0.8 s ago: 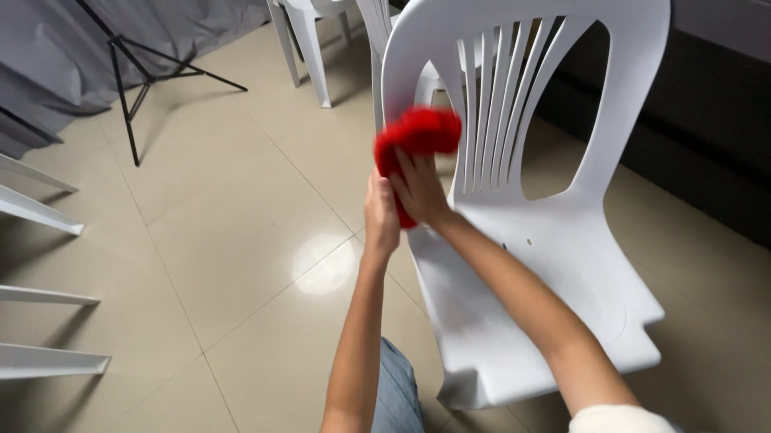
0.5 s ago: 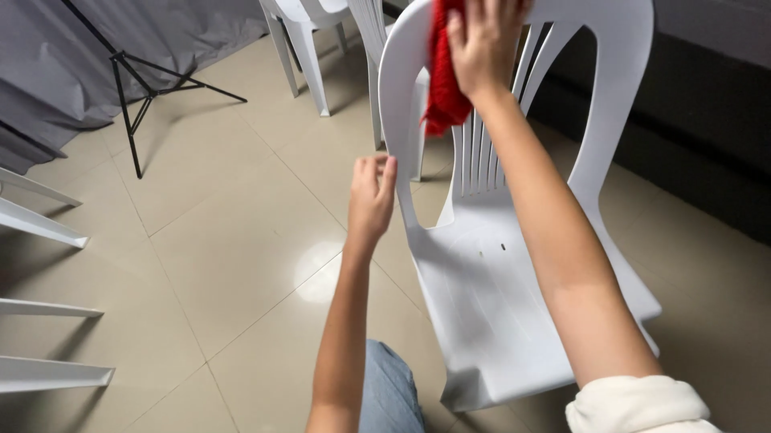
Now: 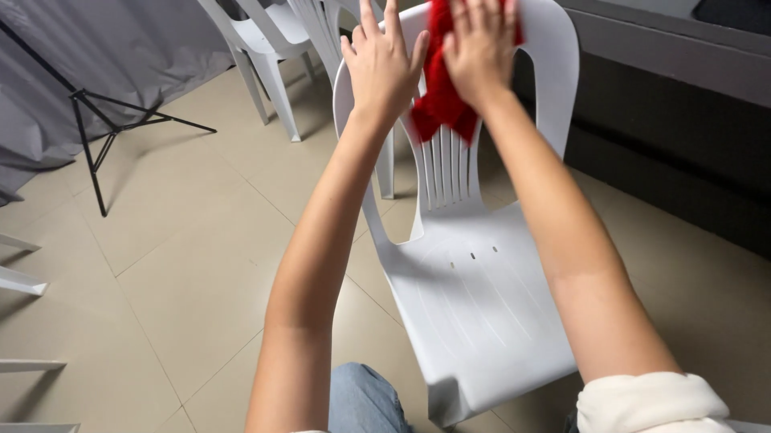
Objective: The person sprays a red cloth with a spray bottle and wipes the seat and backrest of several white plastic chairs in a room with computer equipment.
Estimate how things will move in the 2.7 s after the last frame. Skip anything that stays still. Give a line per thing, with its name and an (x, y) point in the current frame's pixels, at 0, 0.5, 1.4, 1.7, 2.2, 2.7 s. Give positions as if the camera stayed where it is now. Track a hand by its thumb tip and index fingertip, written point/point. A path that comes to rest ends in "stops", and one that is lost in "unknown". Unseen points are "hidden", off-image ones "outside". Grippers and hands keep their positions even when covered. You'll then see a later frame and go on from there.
red cloth: (458, 66) (480, 46) (505, 190) (410, 94) (430, 113) (463, 160)
left hand: (425, 34)/outside (478, 38)/outside (435, 157)/(411, 137) (397, 136)/(402, 125) (396, 131)/(413, 128) (403, 135)/(417, 126)
right hand: (444, 37)/outside (448, 47)/outside (520, 176)/(511, 150) (416, 119)/(412, 89) (427, 124)/(423, 103) (451, 170)/(445, 150)

